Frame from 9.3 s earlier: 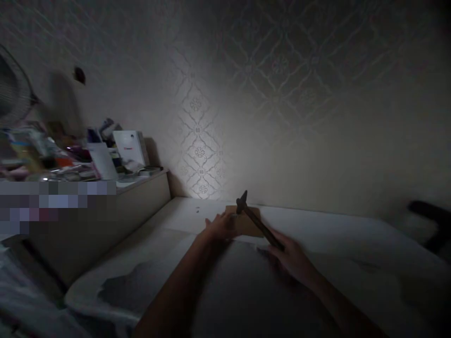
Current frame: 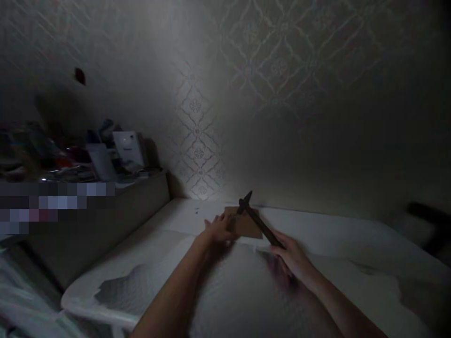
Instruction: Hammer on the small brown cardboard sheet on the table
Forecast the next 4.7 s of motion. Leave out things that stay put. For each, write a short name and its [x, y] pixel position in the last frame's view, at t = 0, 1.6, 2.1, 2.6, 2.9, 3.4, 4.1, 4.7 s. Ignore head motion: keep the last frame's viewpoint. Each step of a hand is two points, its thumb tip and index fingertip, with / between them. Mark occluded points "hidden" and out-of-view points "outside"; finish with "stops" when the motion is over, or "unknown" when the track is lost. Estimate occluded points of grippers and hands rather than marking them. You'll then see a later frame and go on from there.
hammer with dark handle: [261, 224] [283, 231] [287, 232] [287, 233] [289, 233] [289, 234] [294, 240] [294, 240]
left hand: [238, 237]/[232, 214] [239, 230]/[231, 214] [239, 234]/[231, 213] [224, 214]/[215, 211] [214, 217]/[206, 213] [213, 215]/[203, 207] unknown
right hand: [267, 247]/[260, 231] [281, 237]/[284, 242] [282, 235]/[286, 242] [287, 244]/[285, 245] [293, 246]/[291, 247] [295, 246]/[294, 240] [258, 251]/[256, 233] [260, 252]/[255, 242]

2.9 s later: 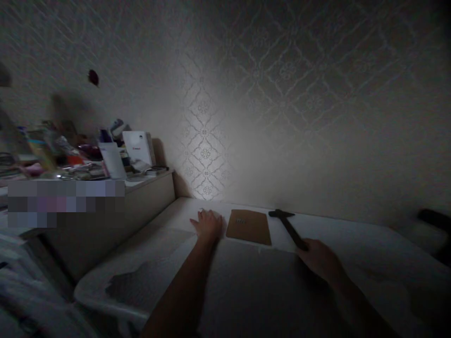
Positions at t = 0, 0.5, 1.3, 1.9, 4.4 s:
right hand: [298, 249]/[295, 249] [301, 248]/[299, 243] [262, 253]/[260, 235] [265, 254]/[259, 243] [281, 243]/[276, 234]

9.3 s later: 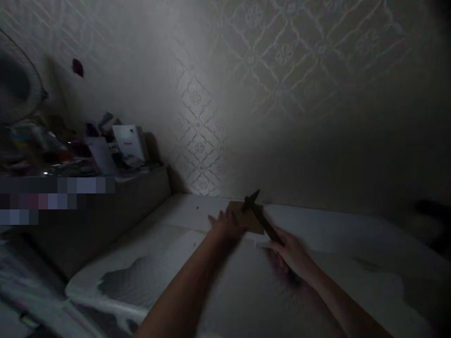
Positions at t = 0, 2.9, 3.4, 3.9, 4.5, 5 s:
hammer with dark handle: [267, 226] [293, 235] [297, 242] stops
small brown cardboard sheet: [246, 217] [242, 217] [242, 217] [242, 217] [242, 218] [236, 226]
left hand: [250, 225]/[234, 210] [203, 214]/[204, 212] [200, 215]/[200, 212] [199, 216]/[203, 214] [200, 214]/[204, 213] [232, 209]/[232, 211]
right hand: [267, 242]/[262, 228] [297, 236]/[289, 233] unknown

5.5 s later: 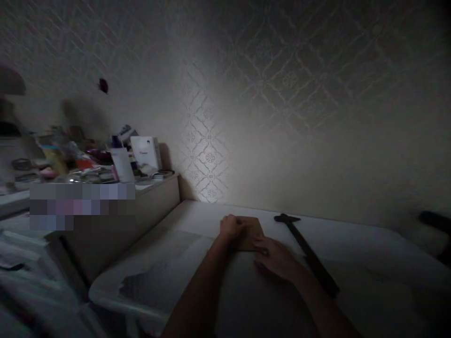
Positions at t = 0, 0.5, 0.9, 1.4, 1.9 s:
hammer with dark handle: [307, 251] [307, 251] [302, 248] [295, 245] [291, 245]
small brown cardboard sheet: [245, 234] [244, 234] [243, 234] [241, 229] [242, 221]
left hand: [246, 224]/[240, 227] [246, 227]/[240, 226] [256, 226]/[253, 227] [265, 246]/[262, 237] [257, 231]/[258, 230]
right hand: [257, 254]/[250, 245] [257, 251]/[250, 242] [293, 242]/[291, 229] [291, 242]/[290, 225] [281, 231]/[287, 232]

